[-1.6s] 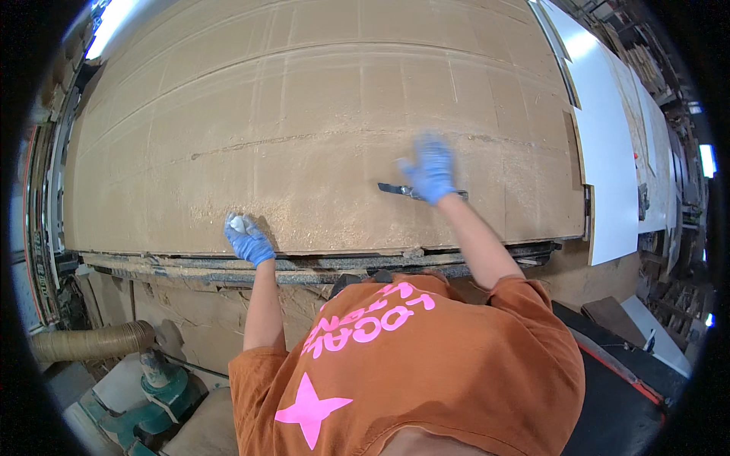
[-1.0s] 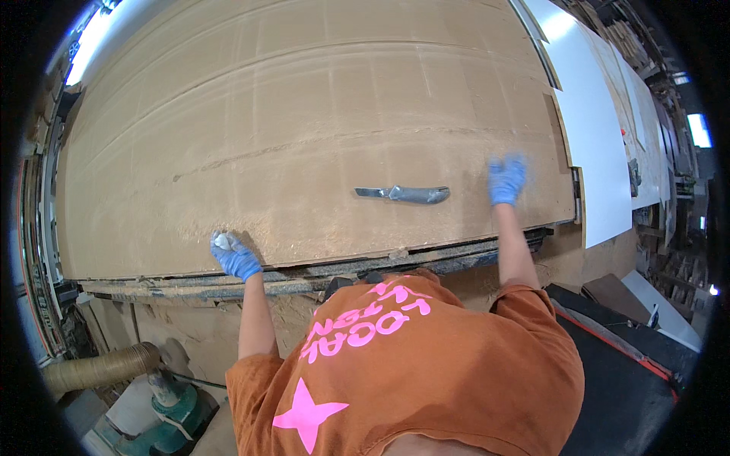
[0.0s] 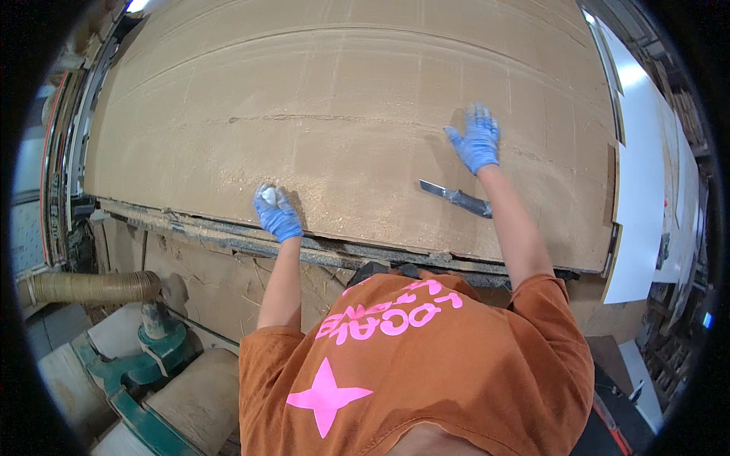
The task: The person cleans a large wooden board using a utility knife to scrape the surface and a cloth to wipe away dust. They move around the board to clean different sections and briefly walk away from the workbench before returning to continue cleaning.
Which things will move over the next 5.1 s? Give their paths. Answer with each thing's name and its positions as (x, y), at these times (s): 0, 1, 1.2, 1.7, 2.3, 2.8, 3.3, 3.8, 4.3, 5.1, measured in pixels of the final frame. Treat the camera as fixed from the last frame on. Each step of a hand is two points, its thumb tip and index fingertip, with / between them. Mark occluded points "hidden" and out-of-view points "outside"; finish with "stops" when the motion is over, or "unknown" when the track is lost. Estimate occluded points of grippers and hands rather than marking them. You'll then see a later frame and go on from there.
small white glue bottle: (270, 196) (276, 196) (278, 194) (218, 171) (219, 150) stops
left hand: (278, 189)/(266, 187) (283, 189)/(271, 186) (285, 188)/(274, 185) (225, 167)/(216, 161) (227, 148)/(217, 143) stops
right hand: (447, 130)/(470, 107) (355, 134)/(365, 101) (320, 165)/(322, 131) (339, 163)/(357, 136) (335, 189)/(351, 159) (324, 225)/(329, 189) (329, 217)/(317, 172) (332, 205)/(321, 163) (341, 138)/(359, 103) (321, 166)/(336, 129)

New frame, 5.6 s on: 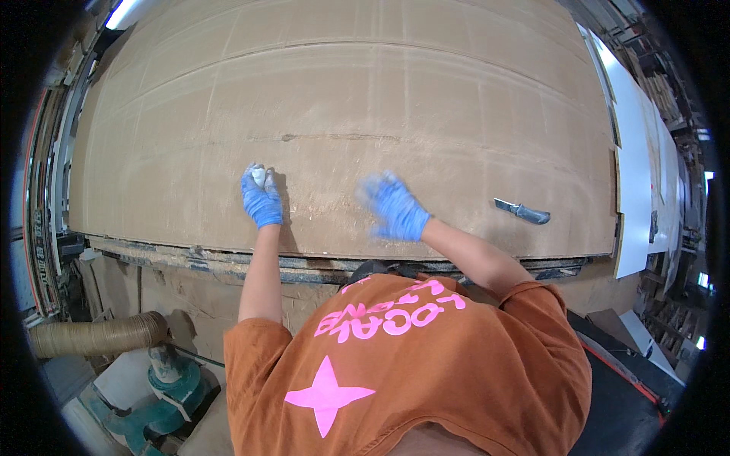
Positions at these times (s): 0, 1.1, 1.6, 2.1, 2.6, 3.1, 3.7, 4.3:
small white glue bottle: (259, 176) (261, 174) (423, 207) (556, 218) (588, 211) (532, 170) (532, 166) (529, 164)
left hand: (269, 172)/(257, 167) (272, 171)/(259, 161) (439, 215)/(429, 185) (521, 192)/(515, 157) (563, 253)/(569, 240) (429, 185)/(422, 166) stops
right hand: (371, 223)/(367, 185) (375, 234)/(369, 211) (436, 221)/(431, 202) (561, 226)/(550, 212) (593, 217)/(584, 208) (535, 174)/(535, 171) (532, 167)/(535, 165) (529, 167)/(534, 165)

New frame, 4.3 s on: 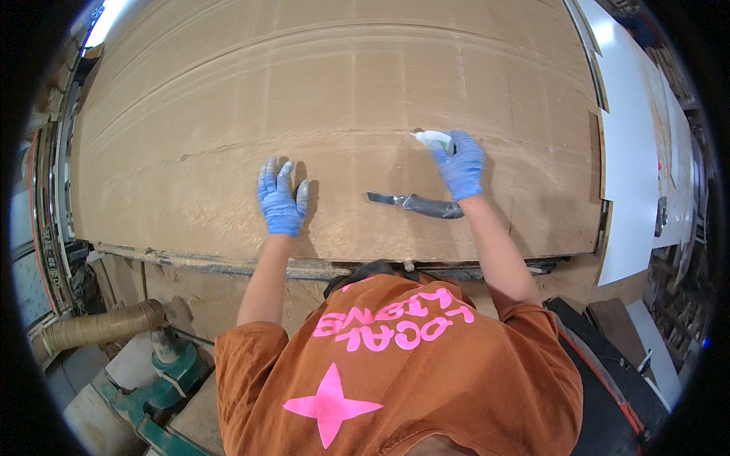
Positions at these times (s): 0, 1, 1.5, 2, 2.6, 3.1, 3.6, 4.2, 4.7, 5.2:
small white glue bottle: (435, 140) (423, 138) (480, 146) (483, 149) (505, 158) (521, 162) (535, 168) (356, 197) (242, 199) (231, 185)
grey utility knife: (417, 204) (417, 204) (417, 204) (417, 204) (417, 204) (417, 204) (417, 204) (412, 202) (417, 184) (418, 165)
left hand: (304, 182)/(289, 164) (304, 181)/(289, 163) (303, 181)/(289, 163) (303, 182)/(288, 164) (301, 181)/(287, 164) (300, 180)/(285, 164) (301, 180)/(286, 165) (362, 202)/(367, 185) (248, 202)/(239, 193) (233, 191)/(226, 180)
right hand: (432, 144)/(443, 140) (422, 140)/(433, 136) (475, 147)/(485, 148) (479, 151)/(489, 150) (502, 160)/(509, 163) (519, 162)/(526, 166) (533, 170)/(537, 171) (417, 211)/(427, 194) (437, 217)/(440, 193) (411, 191)/(432, 175)

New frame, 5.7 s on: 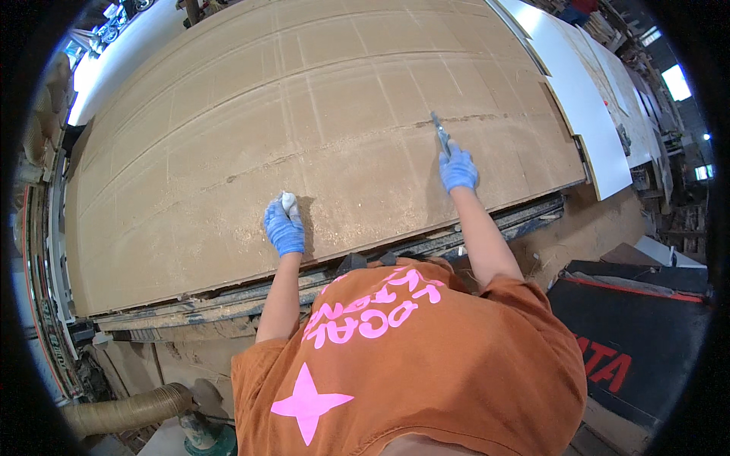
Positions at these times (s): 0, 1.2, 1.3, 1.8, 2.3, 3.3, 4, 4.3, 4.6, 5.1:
grey utility knife: (443, 137) (463, 134) (460, 130) (470, 126) (462, 139) (481, 133) (475, 136) (483, 128) (494, 125) (484, 132)
right hand: (442, 158)/(451, 145) (464, 152)/(472, 142) (462, 152)/(470, 141) (468, 141)/(474, 132) (465, 153)/(470, 143) (478, 144)/(484, 137) (479, 144)/(485, 142) (482, 142)/(489, 136) (489, 139)/(495, 133) (490, 139)/(496, 135)

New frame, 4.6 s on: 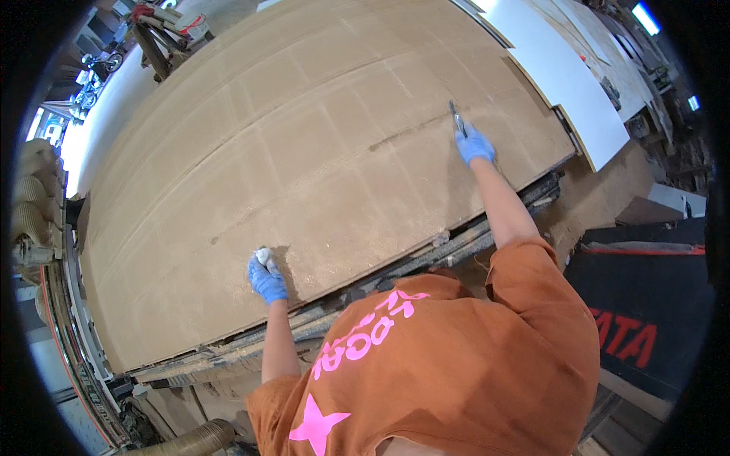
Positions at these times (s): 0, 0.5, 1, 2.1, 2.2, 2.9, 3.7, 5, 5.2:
small white glue bottle: (262, 256) (260, 262) (261, 259) (268, 254) (269, 254) (269, 250) (270, 254) (232, 281) (218, 280)
grey utility knife: (459, 121) (450, 132) (472, 123) (311, 207) (311, 206) (308, 182) (332, 196) (298, 216) (268, 235)
left hand: (267, 261)/(261, 254) (266, 263)/(260, 256) (265, 261)/(260, 254) (274, 258)/(265, 251) (274, 258)/(266, 251) (276, 255)/(266, 248) (273, 257)/(265, 250) (237, 282)/(230, 282) (223, 282)/(215, 279)
right hand: (454, 139)/(461, 130) (455, 140)/(463, 132) (471, 132)/(479, 124) (328, 223)/(322, 203) (327, 222)/(322, 202) (317, 203)/(320, 187) (341, 206)/(344, 189) (313, 232)/(308, 208) (282, 251)/(277, 229)

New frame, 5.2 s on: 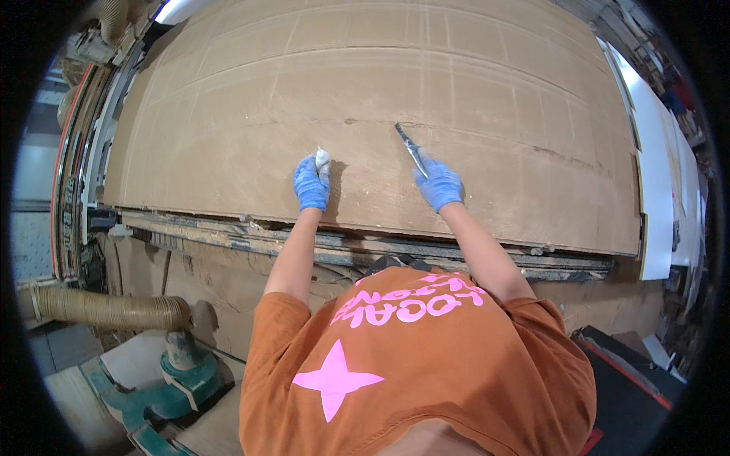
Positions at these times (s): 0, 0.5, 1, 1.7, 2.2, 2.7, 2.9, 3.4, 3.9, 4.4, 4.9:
grey utility knife: (412, 150) (407, 145) (407, 145) (426, 150) (446, 143) (482, 146) (481, 143) (353, 136) (397, 124) (391, 140) (390, 148)
right hand: (417, 173)/(422, 152) (411, 161)/(420, 149) (408, 164)/(418, 152) (425, 162)/(437, 152) (440, 161)/(452, 151) (473, 156)/(484, 152) (473, 157)/(485, 144) (361, 159)/(367, 141) (397, 141)/(406, 126) (391, 158)/(403, 147) (390, 165)/(402, 154)

